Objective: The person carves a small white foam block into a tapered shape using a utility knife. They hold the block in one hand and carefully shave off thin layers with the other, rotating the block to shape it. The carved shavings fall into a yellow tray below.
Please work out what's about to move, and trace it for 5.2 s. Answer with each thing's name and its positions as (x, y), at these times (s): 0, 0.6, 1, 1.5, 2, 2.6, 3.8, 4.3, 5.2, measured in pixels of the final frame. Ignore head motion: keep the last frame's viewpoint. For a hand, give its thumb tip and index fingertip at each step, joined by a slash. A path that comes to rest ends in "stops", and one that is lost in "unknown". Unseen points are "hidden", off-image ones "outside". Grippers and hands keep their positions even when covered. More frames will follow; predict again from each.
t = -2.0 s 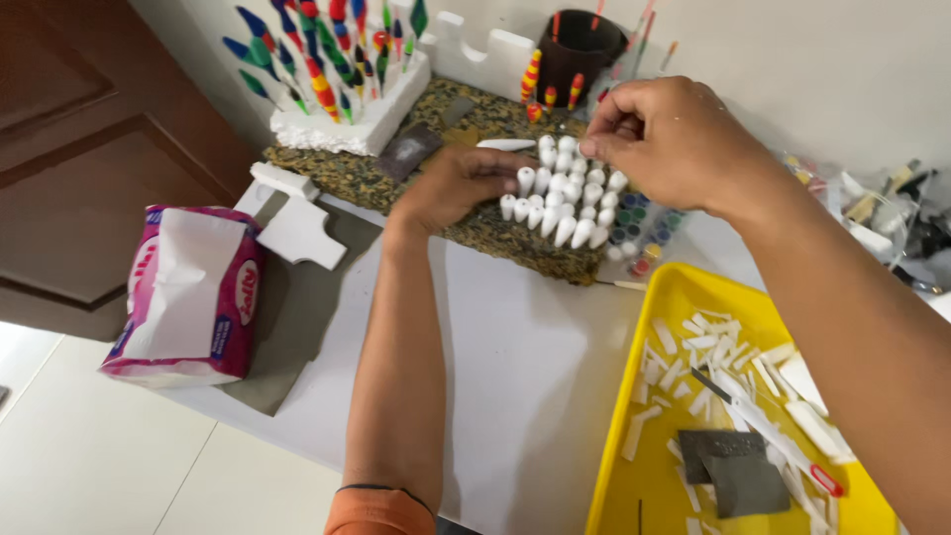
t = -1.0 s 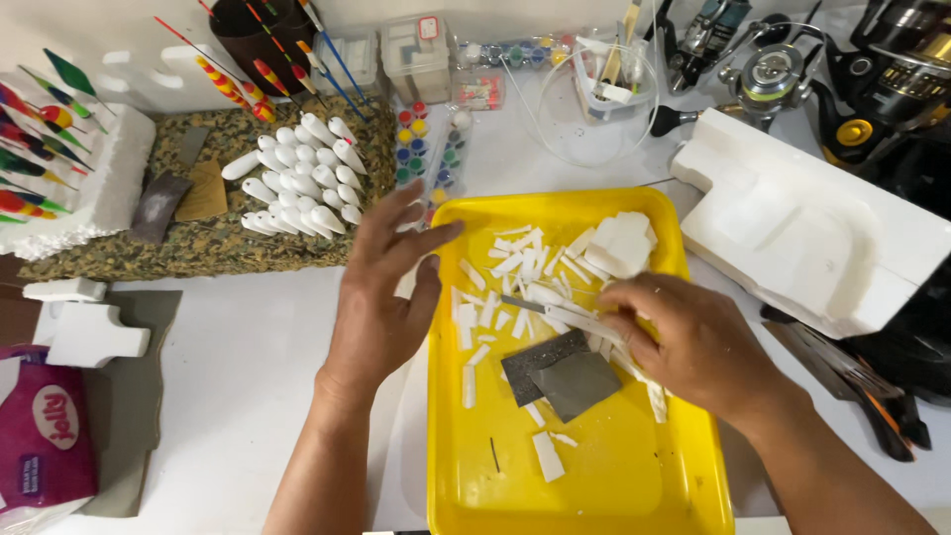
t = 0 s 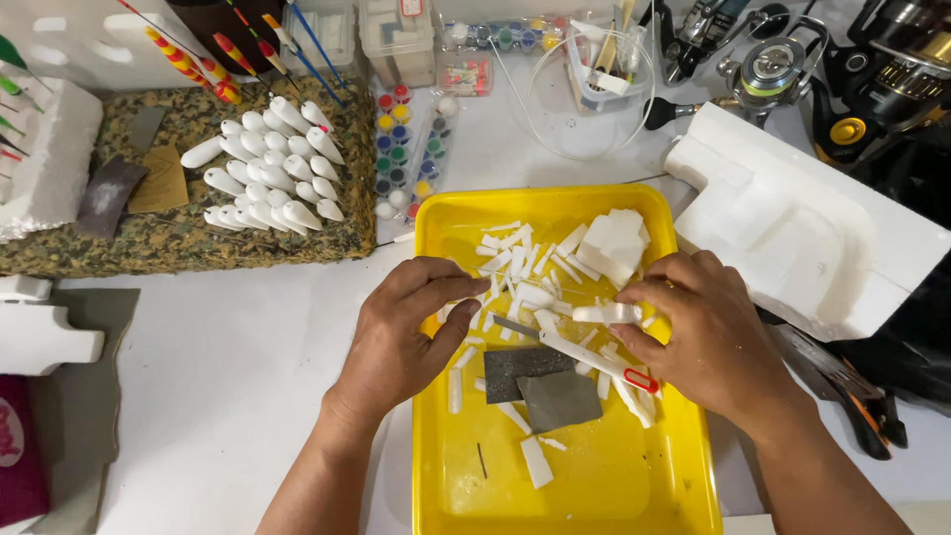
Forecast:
white and red utility knife: (582, 355) (582, 355) (582, 355) (582, 355) (582, 355) (582, 355) (582, 355) (544, 283) (544, 350)
large stepped white foam block: (614, 245) (614, 245) (614, 245) (614, 245) (608, 263) (542, 325) (442, 290) (485, 337) (492, 365)
small oblong white foam piece: (606, 314) (564, 335) (594, 332) (563, 341) (548, 383) (548, 383) (547, 344) (543, 326) (543, 326)
left hand: (470, 302)/(483, 284) (515, 342)/(538, 318) (495, 317)/(508, 295) (519, 354)/(527, 311) (507, 336)/(517, 306) (537, 380)/(530, 269) (460, 320)/(450, 263) (483, 361)/(493, 306) (498, 370)/(512, 332)
right hand: (617, 331)/(626, 300) (588, 348)/(579, 324) (655, 300)/(631, 276) (580, 358)/(577, 339) (615, 301)/(624, 239) (580, 357)/(568, 294) (566, 383)/(555, 345) (595, 300)/(595, 283) (550, 388)/(544, 350)

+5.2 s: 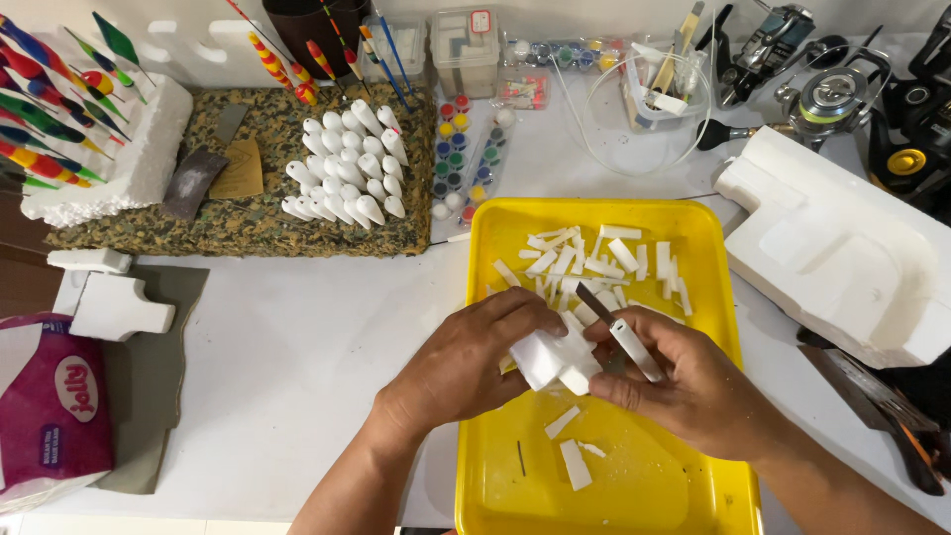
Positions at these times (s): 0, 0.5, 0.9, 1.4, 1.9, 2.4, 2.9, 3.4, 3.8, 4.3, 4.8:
white and red utility knife: (626, 340) (610, 346) (658, 314) (654, 349) (605, 389) (569, 362) (571, 361) (564, 358) (561, 354) (561, 357) (555, 361)
left hand: (546, 366)/(563, 329) (538, 368)/(564, 321) (505, 356)/(544, 321) (530, 383)/(543, 372) (538, 393)/(533, 367) (527, 395)/(540, 376) (537, 395)/(544, 375) (534, 394)/(541, 379) (535, 394)/(542, 379) (536, 391)/(540, 375) (529, 392)/(537, 372)
right hand: (595, 387)/(589, 349) (608, 362)/(598, 340) (678, 335)/(661, 301) (665, 377)/(635, 340) (614, 434)/(606, 380) (604, 442)/(590, 393) (605, 439)/(591, 394) (608, 440)/(587, 391) (607, 436)/(592, 391) (604, 437)/(584, 385) (601, 437)/(583, 383)

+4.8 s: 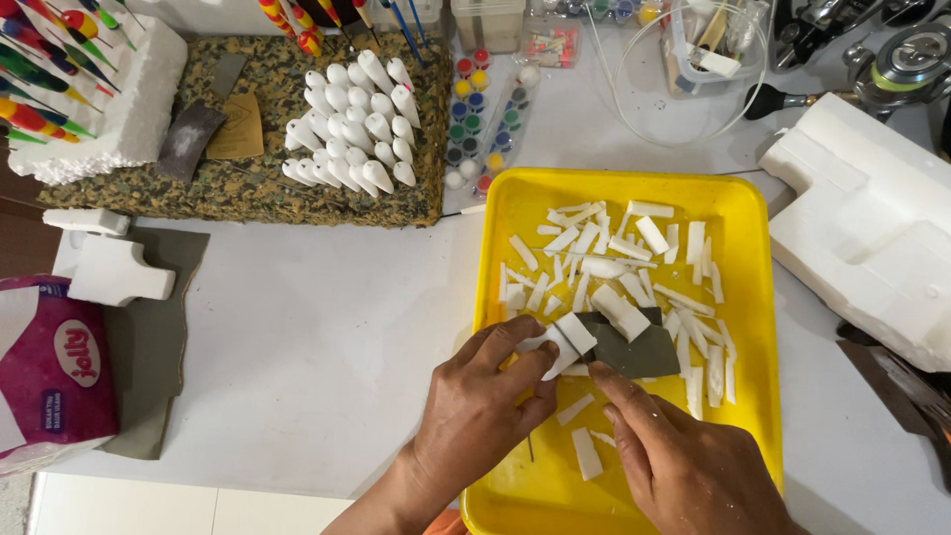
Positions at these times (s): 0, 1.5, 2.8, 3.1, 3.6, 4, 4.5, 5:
white and red utility knife: (582, 360) (607, 292) (598, 284) (589, 275) (588, 278) (591, 280) (597, 290) (594, 290)
large stepped white foam block: (560, 343) (574, 269) (575, 268) (575, 266) (572, 266) (576, 265) stops
left hand: (542, 375)/(551, 355) (565, 303)/(563, 272) (564, 299)/(565, 272) (562, 299)/(564, 270) (561, 301)/(562, 270) (561, 301)/(561, 274) (561, 308)/(566, 277) (559, 304)/(566, 280)
right hand: (616, 424)/(600, 368) (617, 321)/(609, 286) (618, 326)/(604, 286) (613, 321)/(602, 290) (611, 327)/(605, 298) (612, 327)/(603, 295) (614, 334)/(607, 303) (610, 325)/(606, 308)

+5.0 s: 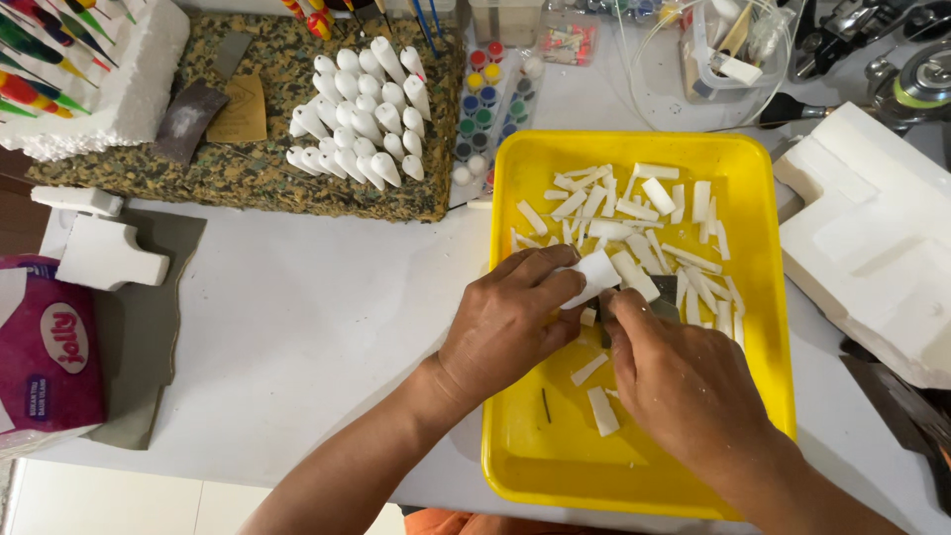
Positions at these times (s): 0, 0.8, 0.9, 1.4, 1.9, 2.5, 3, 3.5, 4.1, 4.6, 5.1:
white and red utility knife: (603, 297) (606, 304) (603, 299) (605, 308) (604, 303) (598, 294) (628, 343) (661, 295) (746, 235) (735, 267) (718, 277)
large stepped white foam block: (591, 276) (588, 275) (588, 275) (585, 274) (588, 271) (589, 271) (583, 270) (600, 314) (602, 287) (616, 283) (618, 303)
small squarish white foam chunk: hidden hidden hidden hidden hidden hidden hidden hidden (712, 248) (678, 237) (678, 237)
left hand: (566, 310)/(576, 286) (566, 307)/(571, 283) (566, 308)/(571, 284) (561, 306)/(568, 284) (562, 304)/(570, 278) (568, 307)/(573, 279) (566, 307)/(565, 273) (581, 349)/(563, 282) (568, 314)/(572, 258) (587, 324)/(589, 264) (613, 347)/(617, 277)
right hand: (617, 333)/(615, 315) (622, 348)/(614, 313) (613, 338)/(610, 309) (618, 349)/(612, 316) (614, 346)/(613, 312) (613, 343)/(613, 320) (632, 370)/(638, 341) (611, 355)/(603, 303) (717, 281)/(691, 239) (689, 316)/(671, 241) (670, 302)/(656, 272)

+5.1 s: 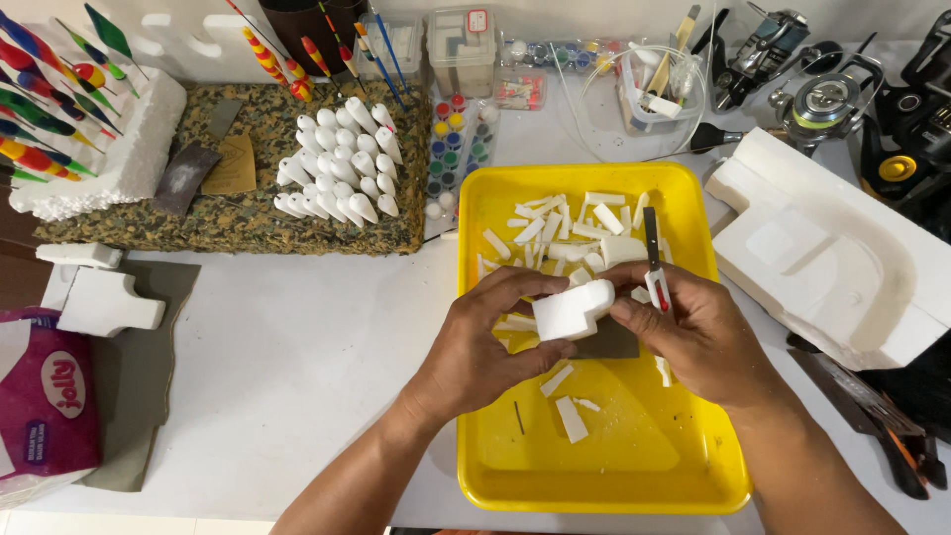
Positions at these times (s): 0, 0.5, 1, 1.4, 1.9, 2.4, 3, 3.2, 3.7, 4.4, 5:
white and red utility knife: (657, 282) (666, 272) (652, 286) (724, 253) (669, 283) (651, 308) (674, 300) (673, 298) (695, 246) (670, 244) (656, 289)
large stepped white foam block: (572, 311) (578, 295) (570, 316) (643, 254) (603, 305) (585, 316) (588, 313) (589, 315) (531, 270) (533, 270) (573, 299)
small squarish white foam chunk: (623, 251) (623, 251) (623, 251) (623, 251) (623, 251) (623, 251) (623, 251) (623, 251) (623, 251) (643, 238) (634, 252)
left hand: (569, 349)/(565, 286) (571, 349)/(544, 245) (566, 347)/(563, 269) (538, 300)/(532, 256) (586, 357)/(560, 256) (573, 341)/(576, 284) (584, 344)/(577, 286) (579, 340)/(570, 288) (528, 290)/(500, 242) (535, 299)/(504, 244) (575, 349)/(555, 276)
right hand: (618, 307)/(606, 282) (618, 314)/(611, 277) (605, 331)/(598, 272) (665, 262)/(689, 235) (629, 309)/(632, 280) (601, 351)/(618, 308) (646, 328)/(614, 290) (669, 329)/(621, 293) (684, 267)/(673, 243) (651, 257)/(661, 218) (622, 323)/(606, 302)

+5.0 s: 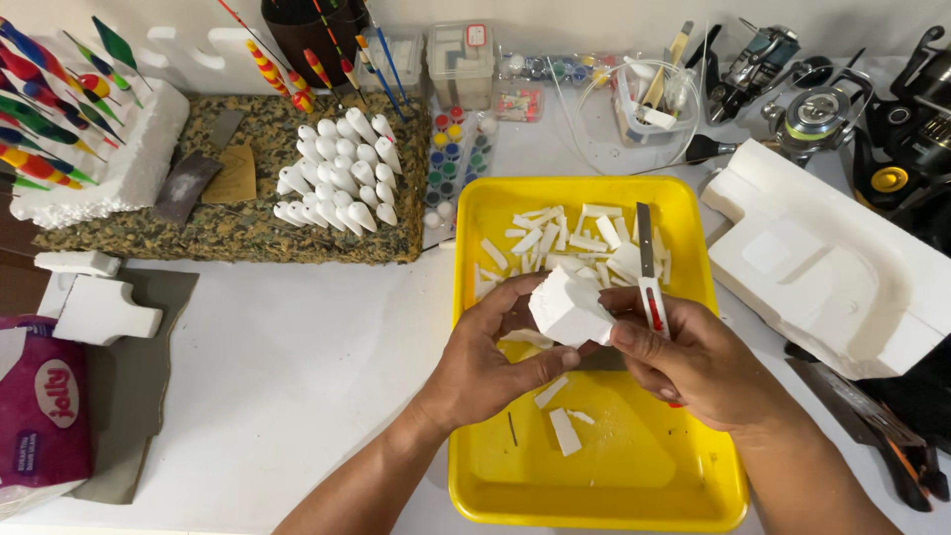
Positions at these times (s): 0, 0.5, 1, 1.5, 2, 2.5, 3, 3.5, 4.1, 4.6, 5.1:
white and red utility knife: (651, 297) (639, 302) (636, 311) (630, 317) (647, 310) (659, 282) (595, 371) (688, 293) (654, 280) (665, 286) (685, 273)
large stepped white foam block: (569, 308) (571, 313) (566, 339) (558, 313) (570, 336) (558, 325) (554, 322) (541, 333) (551, 367) stops
small squarish white foam chunk: (627, 263) (627, 263) (627, 263) (627, 263) (627, 263) (627, 263) (627, 263) (627, 263) (602, 293) (617, 303) (640, 268)
left hand: (571, 357)/(551, 284) (553, 343)/(556, 278) (555, 366)/(569, 300) (546, 327)/(546, 290) (556, 363)/(556, 292) (550, 358)/(541, 301) (545, 353)/(533, 304) (526, 358)/(553, 307) (552, 344)/(548, 295) (559, 356)/(555, 344) (347, 241)/(336, 229)
right hand: (618, 331)/(602, 310) (621, 319)/(586, 344) (602, 341)/(575, 314) (593, 354)/(575, 313) (606, 350)/(597, 323) (654, 308)/(624, 290) (600, 413)/(607, 353) (692, 333)/(701, 289) (615, 316)/(599, 269) (626, 324)/(615, 280) (643, 298)/(665, 247)

